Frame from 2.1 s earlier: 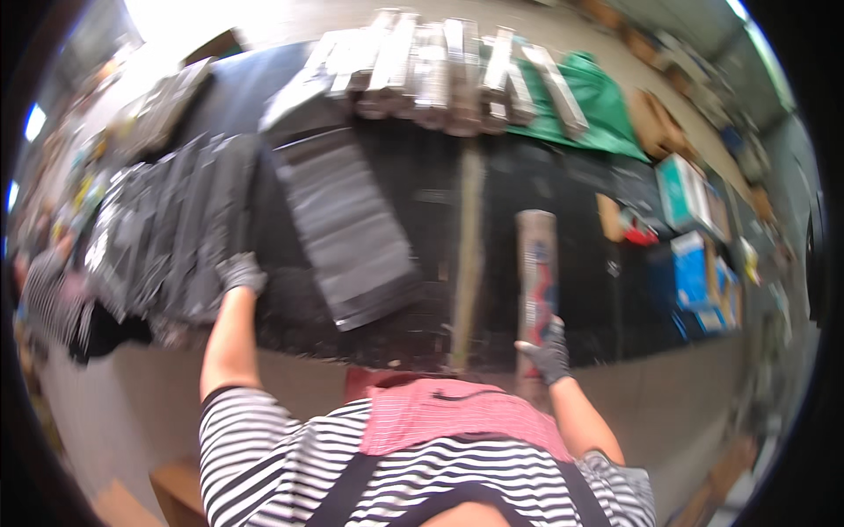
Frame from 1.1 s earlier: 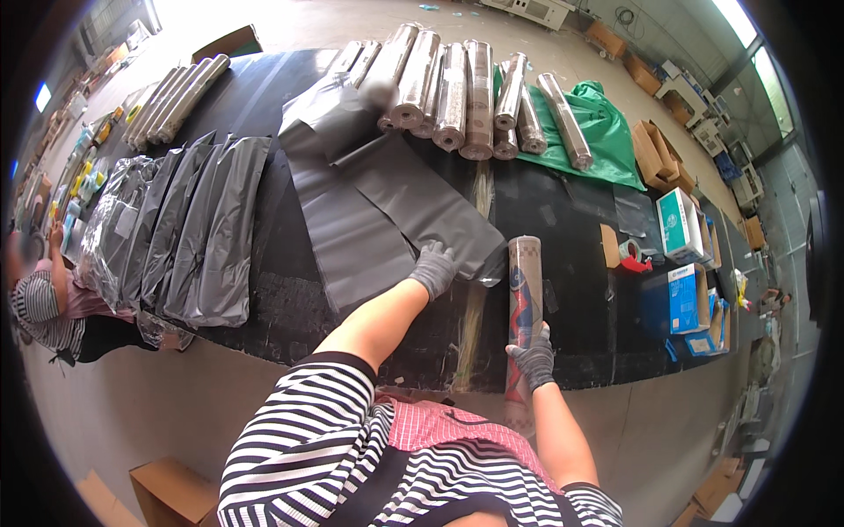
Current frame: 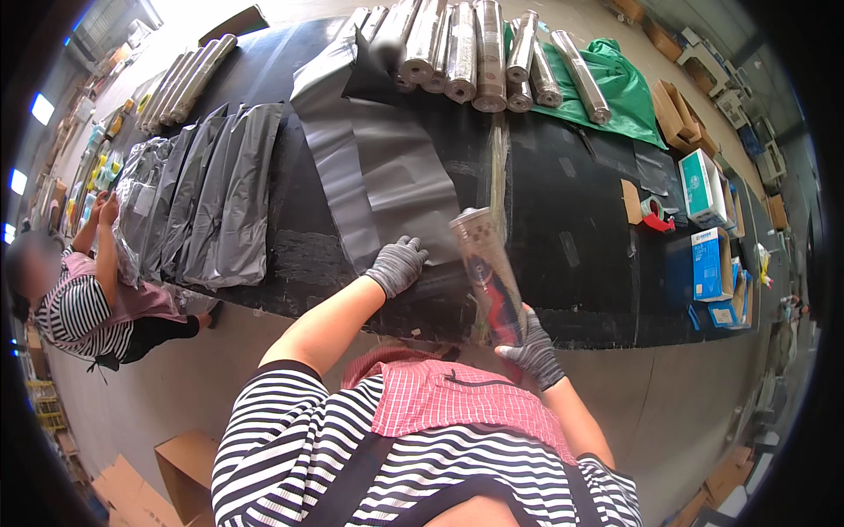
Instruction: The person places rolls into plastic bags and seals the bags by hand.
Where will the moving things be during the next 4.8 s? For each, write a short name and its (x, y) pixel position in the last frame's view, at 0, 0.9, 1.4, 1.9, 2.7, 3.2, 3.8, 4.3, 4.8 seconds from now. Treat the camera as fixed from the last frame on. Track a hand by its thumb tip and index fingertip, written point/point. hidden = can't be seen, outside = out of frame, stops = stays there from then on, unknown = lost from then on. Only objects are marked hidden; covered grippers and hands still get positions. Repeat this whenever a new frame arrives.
wrapped patterned roll: (496, 292) (478, 312) (445, 271) (446, 278) (403, 276) hidden hidden hidden hidden
grey plastic mailer bag: (402, 184) (409, 180) (368, 167) (372, 189) (348, 182) (367, 231) (370, 204) (359, 244) (357, 212)
left hand: (419, 266)/(419, 258) (418, 252)/(395, 229) (397, 238)/(380, 215) (400, 230)/(377, 195) (372, 260)/(371, 255) (411, 349)/(423, 345) (424, 309)/(429, 293) (393, 304)/(404, 299) (400, 272)/(399, 267)
right hand: (498, 352)/(520, 300) (496, 354)/(483, 316) (449, 302)/(464, 266) (451, 311)/(467, 269) (415, 231)/(423, 216) (447, 331)/(444, 323) (426, 286)/(417, 281) (459, 288)/(449, 280) (434, 269)/(436, 272)

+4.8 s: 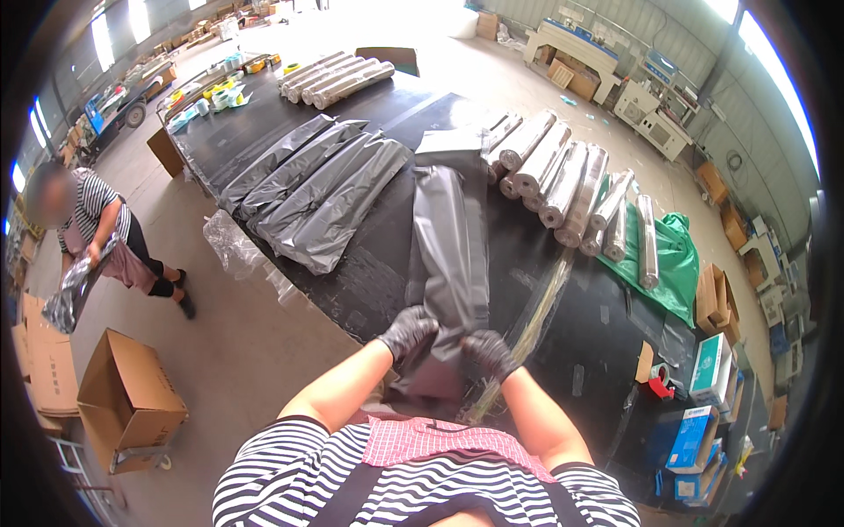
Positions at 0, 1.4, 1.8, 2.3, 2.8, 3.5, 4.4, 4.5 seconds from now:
grey plastic mailer bag: (446, 263) (443, 301) (443, 294) (442, 300) (442, 296) (443, 248) (434, 229) (435, 228)
left hand: (438, 331)/(438, 328) (415, 392)/(413, 395) (418, 397)/(417, 402) (414, 399)/(412, 403) (406, 353)/(439, 339) (418, 324)/(422, 321) (451, 283)/(439, 253) (451, 282)/(438, 253)
right hand: (464, 345)/(463, 349) (447, 398)/(447, 392) (421, 418)/(420, 411) (515, 451)/(519, 450) (515, 459)/(515, 451) (485, 325)/(484, 326) (452, 263)/(466, 244) (447, 263)/(464, 244)

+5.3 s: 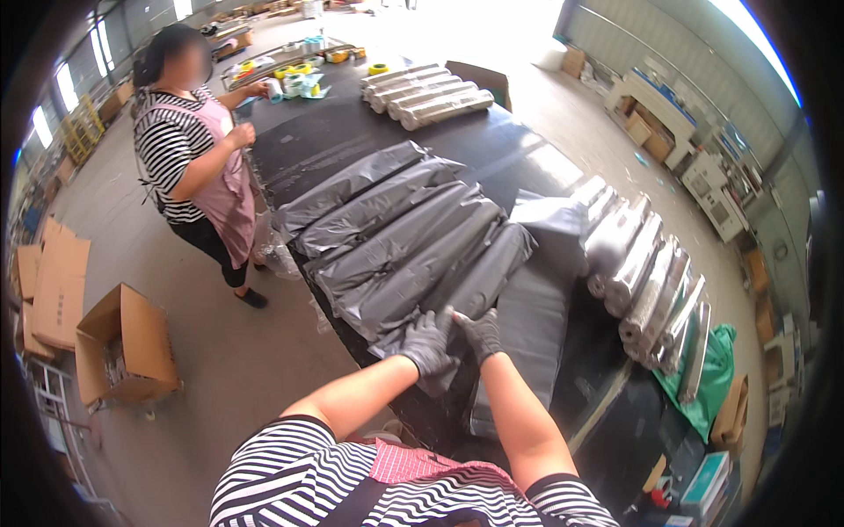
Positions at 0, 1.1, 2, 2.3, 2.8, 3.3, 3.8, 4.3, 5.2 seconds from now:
grey plastic mailer bag: (477, 292) (367, 176) (315, 158) stops
bunch of filled grey mailer bags: (389, 235) (326, 138) (308, 112) stops
wrapped patterned roll: (447, 109) (447, 109) (447, 109) (447, 109) (441, 113) (456, 125) (487, 177) (501, 218) (457, 297)
wrapped patterned roll: (433, 100) (433, 100) (433, 100) (433, 100) (428, 105) (438, 110) (468, 136) (475, 179) (436, 267)
wrapped patterned roll: (417, 94) (417, 94) (417, 94) (417, 94) (412, 98) (419, 101) (444, 129) (445, 167) (406, 245)
wrapped patterned roll: (406, 84) (406, 84) (406, 84) (406, 84) (405, 86) (408, 89) (421, 116) (417, 148) (388, 218)
wrapped patterned roll: (400, 75) (400, 75) (400, 75) (400, 74) (401, 76) (400, 81) (400, 111) (382, 154) (349, 209)
left hand: (454, 359)/(446, 304) (319, 216)/(328, 180) (378, 87)/(372, 83) (379, 86)/(370, 76) (385, 82)/(372, 73) (390, 96)/(389, 92) (394, 146)/(387, 128) (392, 154)/(389, 146) (359, 219)/(364, 186)
right hand: (453, 311)/(488, 308) (339, 186)/(379, 184) (436, 224)/(438, 229) (436, 224)/(437, 231) (442, 126)/(458, 134) (445, 117)/(463, 125) (466, 176)/(478, 172) (474, 213)/(497, 209) (422, 309)/(470, 310)

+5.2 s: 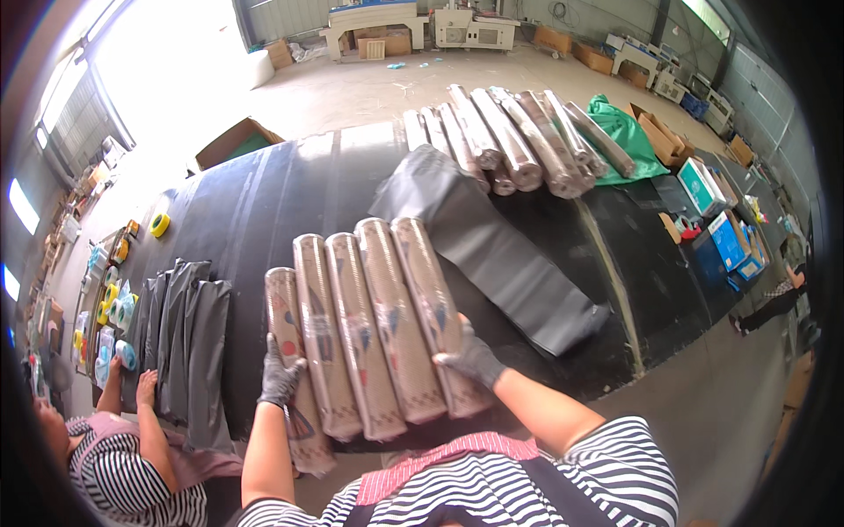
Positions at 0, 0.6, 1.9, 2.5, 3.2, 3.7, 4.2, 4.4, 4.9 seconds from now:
wrapped patterned roll: (438, 316) (580, 310) (601, 317) (578, 358) (581, 362) (580, 356) (537, 362) (567, 363) hidden
grey plastic mailer bag: (508, 270) (508, 270) (511, 289) (490, 280) (509, 275) (483, 266) (491, 279) (519, 250) (530, 326)
left hand: (303, 361)/(271, 333) (507, 336)/(499, 308) (557, 353)/(548, 340) (542, 336)/(538, 334) (564, 328)/(559, 322) (545, 349)/(538, 343) (515, 350)/(509, 347) (542, 384)/(537, 379) (576, 437)/(575, 430)
right hand: (437, 358)/(460, 312) (604, 353)/(620, 311) (631, 337)/(637, 298) (632, 390)/(627, 346) (641, 389)/(621, 356) (602, 360)/(588, 331) (554, 319)/(554, 298) (562, 343)/(555, 346) (616, 394)/(605, 389)

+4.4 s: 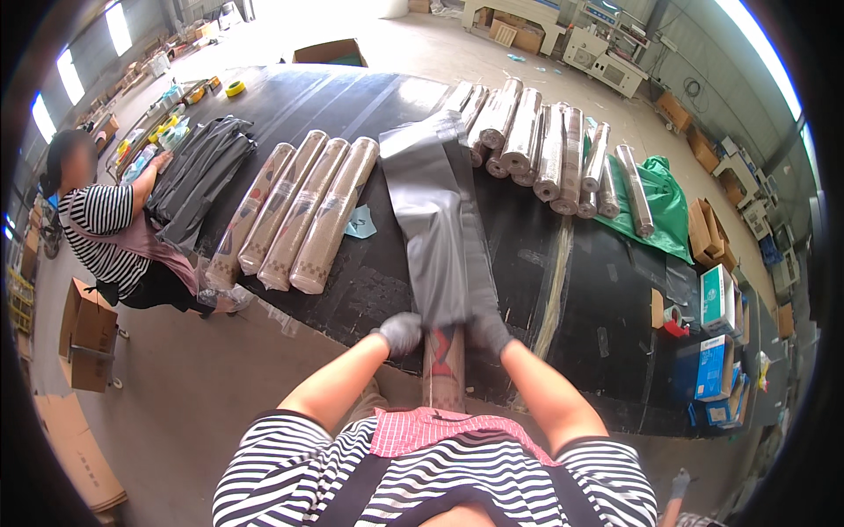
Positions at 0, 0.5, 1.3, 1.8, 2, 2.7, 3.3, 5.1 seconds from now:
grey plastic mailer bag: (431, 231) (405, 295) (403, 285) (395, 285) (405, 299) (409, 310) (404, 312) (402, 278)
left hand: (395, 354)/(395, 349) (398, 418)/(404, 413) (418, 404)/(427, 399) (391, 376)/(392, 378) (396, 385)/(400, 388) (401, 420)/(401, 414) (402, 439)/(406, 434) (385, 357)/(391, 350)
right hand: (434, 329)/(428, 330) (463, 402)/(455, 392) (429, 398)/(424, 391) (436, 373)/(436, 370) (455, 389)/(455, 386) (468, 400)/(476, 393) (400, 429)/(402, 425) (462, 344)/(458, 342)

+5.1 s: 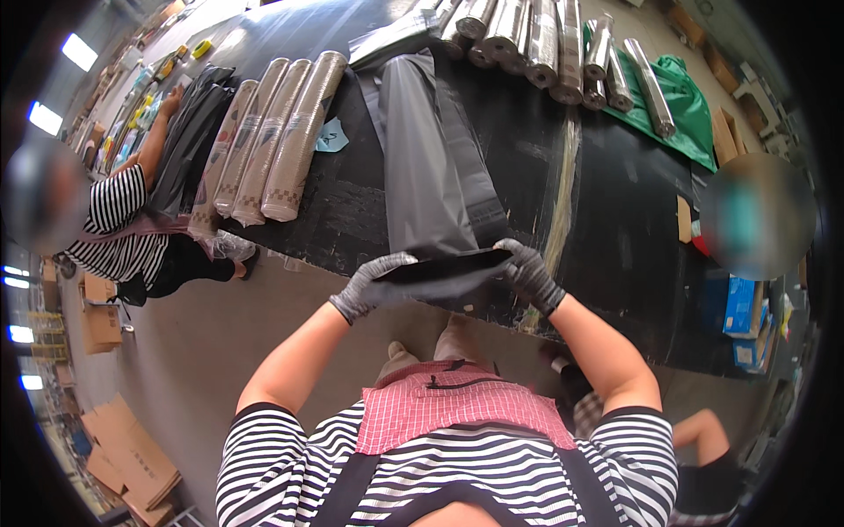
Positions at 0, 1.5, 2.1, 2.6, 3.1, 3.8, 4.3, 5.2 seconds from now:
wrapped patterned roll: (301, 136) (301, 136) (301, 136) (331, 129) (370, 139) (505, 250) (488, 258) (432, 247)
grey plastic mailer bag: (425, 171) (440, 159) (612, 238) stops
grey plastic mailer bag: (477, 178) (477, 178) (477, 178) (477, 178) (477, 178) (425, 133) (420, 122) (419, 123)
left hand: (399, 264)/(409, 256) (454, 229)/(417, 187) (530, 255)/(543, 214) (337, 158)/(306, 134) (343, 165)/(371, 149) (443, 219)/(447, 209) (435, 191)/(436, 185) (402, 191)/(402, 188)
right hand: (493, 258)/(489, 255) (437, 186)/(454, 185) (618, 265)/(617, 259) (503, 205)/(507, 186) (429, 172)/(431, 167) (504, 296)/(529, 245) (502, 315)/(523, 262) (455, 182)/(471, 178)

